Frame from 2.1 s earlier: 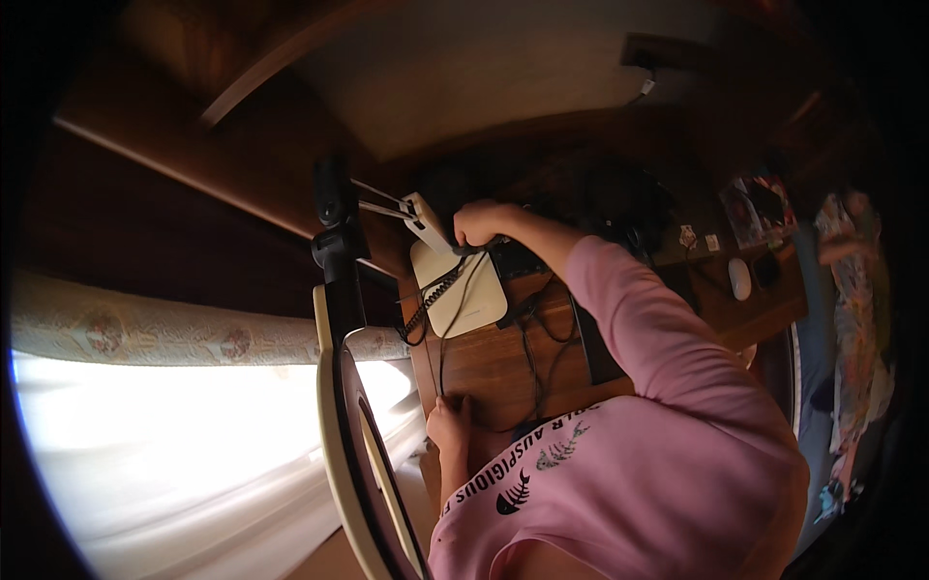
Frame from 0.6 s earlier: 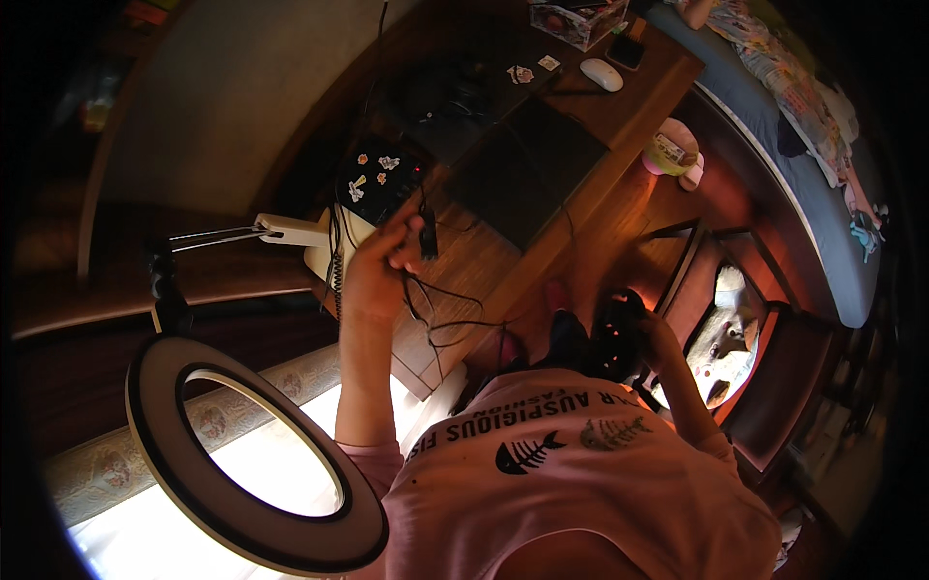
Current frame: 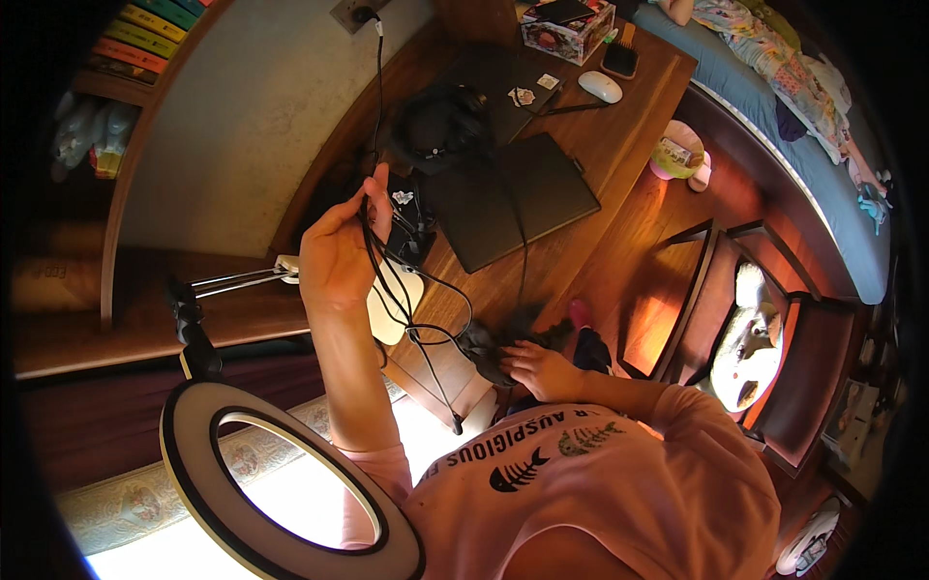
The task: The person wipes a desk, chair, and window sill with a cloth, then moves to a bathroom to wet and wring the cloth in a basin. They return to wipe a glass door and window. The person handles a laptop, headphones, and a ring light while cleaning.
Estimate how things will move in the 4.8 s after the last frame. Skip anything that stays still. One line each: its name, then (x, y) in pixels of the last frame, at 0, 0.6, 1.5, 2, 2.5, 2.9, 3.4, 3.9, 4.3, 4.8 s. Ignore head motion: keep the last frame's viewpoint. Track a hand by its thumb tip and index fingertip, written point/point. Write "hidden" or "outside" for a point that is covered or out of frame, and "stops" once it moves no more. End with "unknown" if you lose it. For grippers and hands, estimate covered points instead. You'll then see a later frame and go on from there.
dark grey cloth: (501, 348) (524, 392) (523, 279) (421, 373) (568, 266) (583, 244) (576, 246) (568, 120) (618, 205) (627, 162)
bunch of black cables: (399, 275) (396, 254) (380, 268) (379, 294) (382, 326) (406, 331) (458, 268) stops
flat black drawing tablet: (511, 200) (511, 200) (511, 200) (511, 200) (545, 183) (571, 160) (577, 150) (564, 166) (557, 166) (547, 169)
left hand: (349, 202)/(375, 173) (302, 174)/(353, 142) (288, 199)/(339, 163) (292, 213)/(357, 181) (338, 316)/(369, 283) (411, 334)/(392, 317) (545, 224)/(554, 173) (521, 251)/(538, 206) (530, 245)/(541, 200) (531, 253)/(539, 209)
right hand: (520, 381)/(506, 372) (539, 375)/(532, 374) (510, 329)/(497, 312) (451, 404)/(429, 402) (524, 217)/(516, 202) (545, 190)/(544, 166) (549, 196)/(545, 184) (568, 137)/(558, 114) (641, 236)/(631, 216) (615, 172)/(631, 158)

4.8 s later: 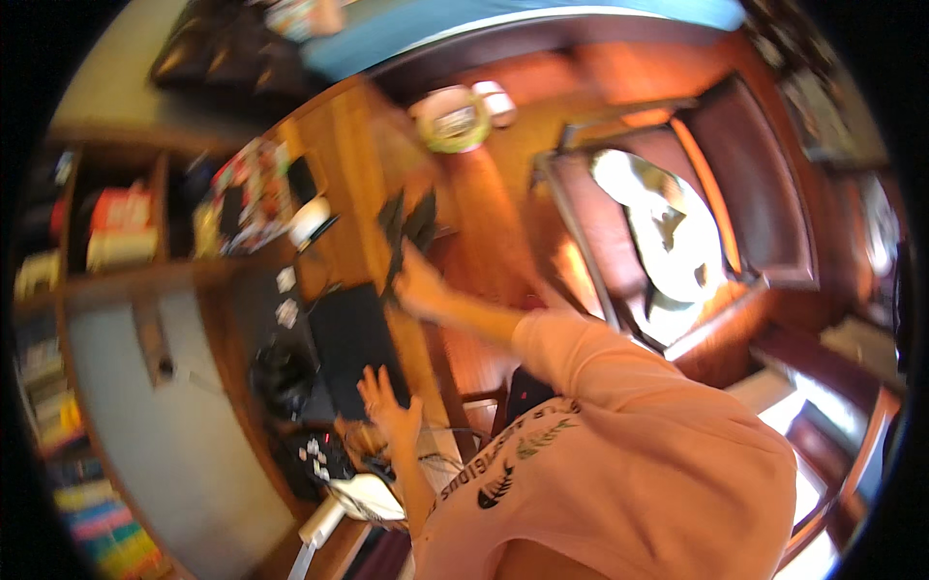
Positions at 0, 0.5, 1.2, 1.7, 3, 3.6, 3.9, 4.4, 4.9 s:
dark grey cloth: (406, 232) (601, 312) (592, 317) (573, 167) (648, 133) (718, 265) (611, 154) (600, 170) (605, 336)
plush animal cushion: (665, 239) (665, 239) (664, 221) (749, 236) (760, 378) (769, 356) (773, 341) (755, 236) (697, 220)
left hand: (411, 399)/(383, 368) (449, 342)/(447, 321) (571, 313)/(570, 303) (595, 193)/(585, 170) (675, 157)/(673, 143) (704, 267)/(709, 261) (651, 195)/(646, 177) (607, 191)/(608, 170) (606, 362)/(609, 342)
right hand: (398, 275)/(399, 239) (611, 329)/(613, 323) (680, 262)/(695, 230) (778, 279)/(797, 265) (771, 381)/(777, 379) (776, 375)/(782, 372) (781, 369)/(786, 366) (779, 285)/(792, 272) (726, 233)/(729, 207)

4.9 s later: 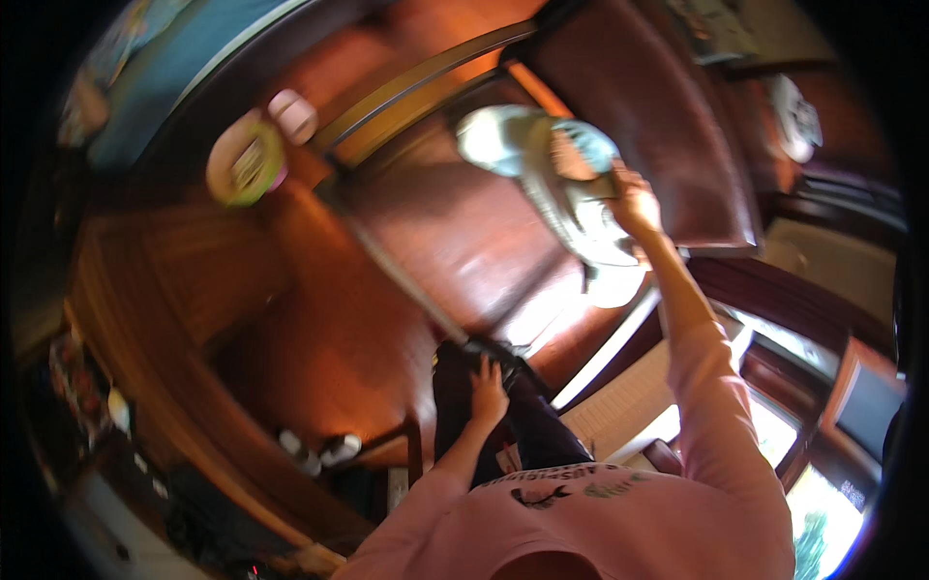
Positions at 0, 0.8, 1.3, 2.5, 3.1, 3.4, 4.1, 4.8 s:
dark grey cloth: (486, 360) (527, 314) (729, 351) (659, 424) (658, 421) (700, 383) (727, 383) (656, 413)
plush animal cushion: (569, 188) (617, 203) (617, 203) hidden hidden hidden hidden hidden
left hand: (496, 389)/(493, 364) (512, 333)/(486, 308) (735, 355)/(735, 340) (726, 327)/(723, 323) (723, 368)/(723, 370) (740, 359)/(741, 366) (732, 352)/(733, 359) (726, 364)/(726, 377)
right hand: (614, 200)/(612, 162) (647, 321)/(642, 306) (727, 345)/(718, 334) (660, 413)/(651, 432) (653, 418)/(656, 432) (696, 374)/(701, 388) (725, 381)/(727, 383) (649, 417)/(648, 419)

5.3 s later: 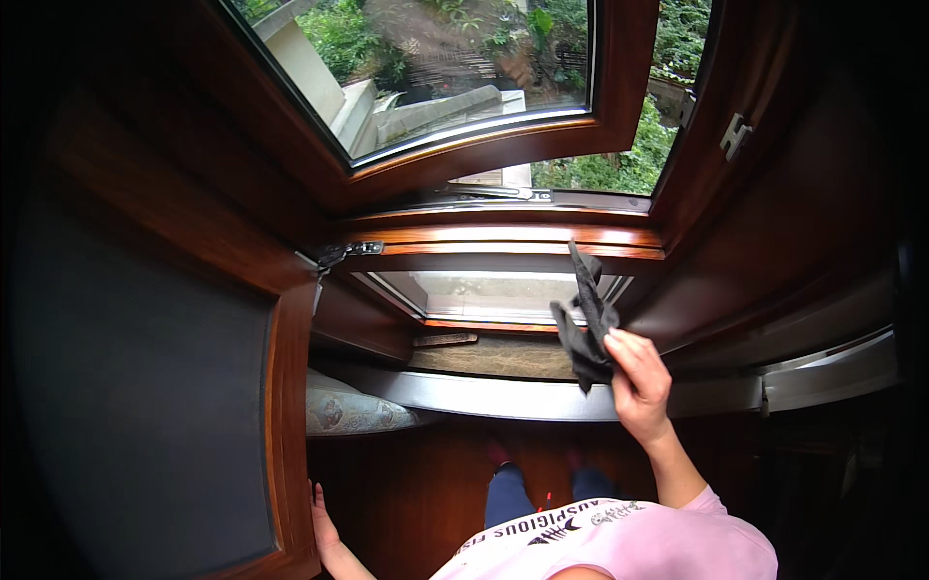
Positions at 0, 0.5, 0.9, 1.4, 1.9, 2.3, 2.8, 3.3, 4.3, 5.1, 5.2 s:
dark grey cloth: (588, 326) (402, 229) (572, 296) (605, 401) (290, 528) hidden hidden (68, 207) (199, 242) (634, 387) (639, 383)
wood-framed mesh window screen: (152, 399) (133, 352) (61, 322) hidden hidden hidden hidden hidden hidden hidden hidden
left hand: (281, 505)/(286, 484) outside/(241, 563) outside/(295, 555) outside outside/(290, 565) (278, 579)/(271, 559) (244, 568)/(236, 545) (245, 577)/(232, 549) outside (673, 348)/(654, 245) unknown
right hand: (624, 372)/(614, 345) (384, 266)/(378, 255) (587, 320)/(575, 291) (602, 399)/(570, 374) (311, 576)/(279, 561) unknown

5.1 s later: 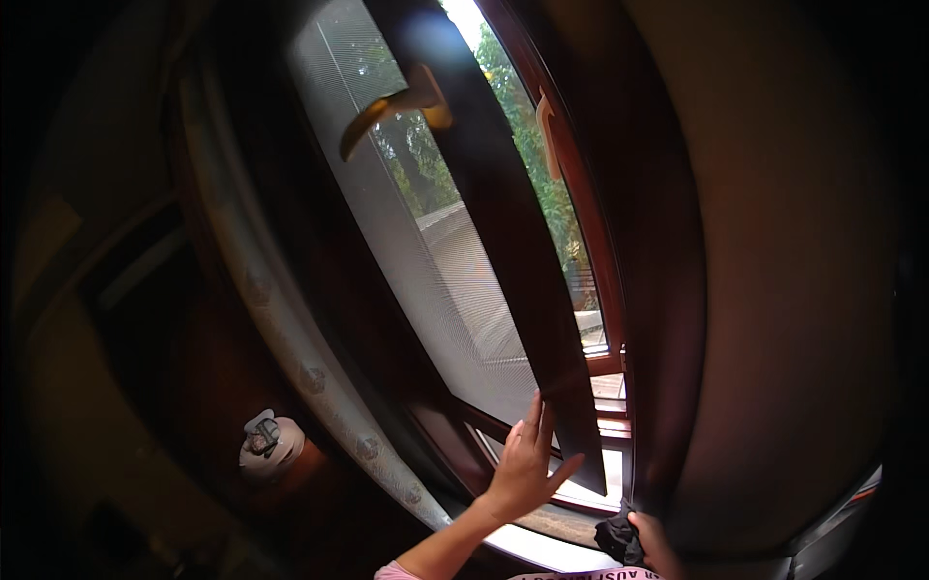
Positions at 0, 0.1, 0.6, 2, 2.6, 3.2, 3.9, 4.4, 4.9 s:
dark grey cloth: (618, 539) (629, 542) (627, 550) outside (795, 548) hidden hidden (843, 509) (800, 511)
wood-framed mesh window screen: (428, 232) (445, 222) (458, 202) (496, 279) hidden hidden hidden hidden hidden
left hand: (569, 460)/(547, 406) (513, 363)/(505, 327) (474, 100)/(472, 83) (473, 110)/(477, 110) (694, 419)/(680, 385) (829, 368)/(826, 328) unknown
right hand: (630, 512)/(618, 519) (639, 522)/(621, 530) (638, 536)/(626, 536) (680, 576)/(671, 574) (815, 517)/(815, 505) unknown

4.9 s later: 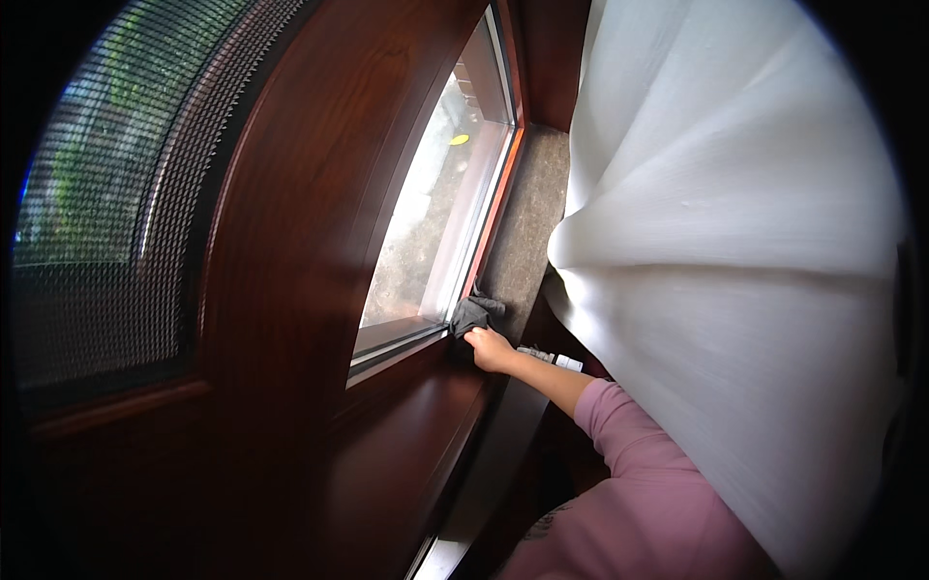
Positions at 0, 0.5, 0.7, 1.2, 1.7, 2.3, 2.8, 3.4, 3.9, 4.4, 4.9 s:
dark grey cloth: (475, 316) (537, 364) (555, 428) outside outside outside outside outside outside outside outside
right hand: (478, 352)/(468, 347) (569, 361)/(528, 339) (569, 439)/(529, 419) outside outside outside outside outside outside outside outside

